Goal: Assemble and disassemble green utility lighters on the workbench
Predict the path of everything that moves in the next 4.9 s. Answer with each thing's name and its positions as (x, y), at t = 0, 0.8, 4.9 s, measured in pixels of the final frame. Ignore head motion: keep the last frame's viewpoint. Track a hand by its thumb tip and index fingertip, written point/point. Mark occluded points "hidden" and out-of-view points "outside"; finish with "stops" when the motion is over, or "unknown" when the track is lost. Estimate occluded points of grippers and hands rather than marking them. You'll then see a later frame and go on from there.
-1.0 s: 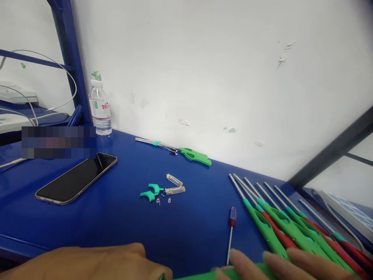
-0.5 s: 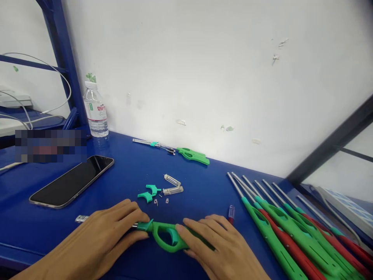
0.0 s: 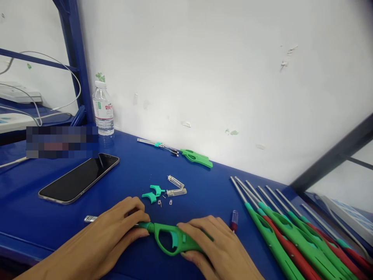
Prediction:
green utility lighter with metal nozzle: (166, 236) (164, 234) (176, 238)
green lighter casing half: hidden (176, 234) (205, 209)
left hand: (145, 227)/(158, 218) (149, 229)/(152, 229) (175, 223)/(169, 234)
right hand: (181, 251)/(175, 226) (161, 250)/(163, 223) (218, 243)/(201, 231)

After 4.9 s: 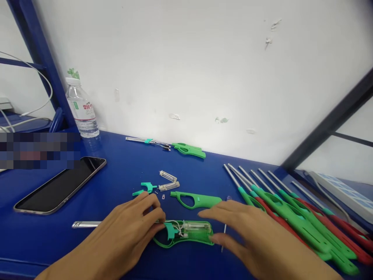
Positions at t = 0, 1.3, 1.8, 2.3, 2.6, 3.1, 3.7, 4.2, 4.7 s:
green utility lighter with metal nozzle: (168, 232) (174, 234) stops
left hand: (164, 218)/(162, 229) (163, 222)/(178, 224) (164, 224)/(180, 226) (165, 225)/(179, 230) (166, 223)/(179, 229) (165, 224)/(178, 230) (161, 223)/(176, 229) (167, 223)/(177, 231) (170, 224)/(178, 232)

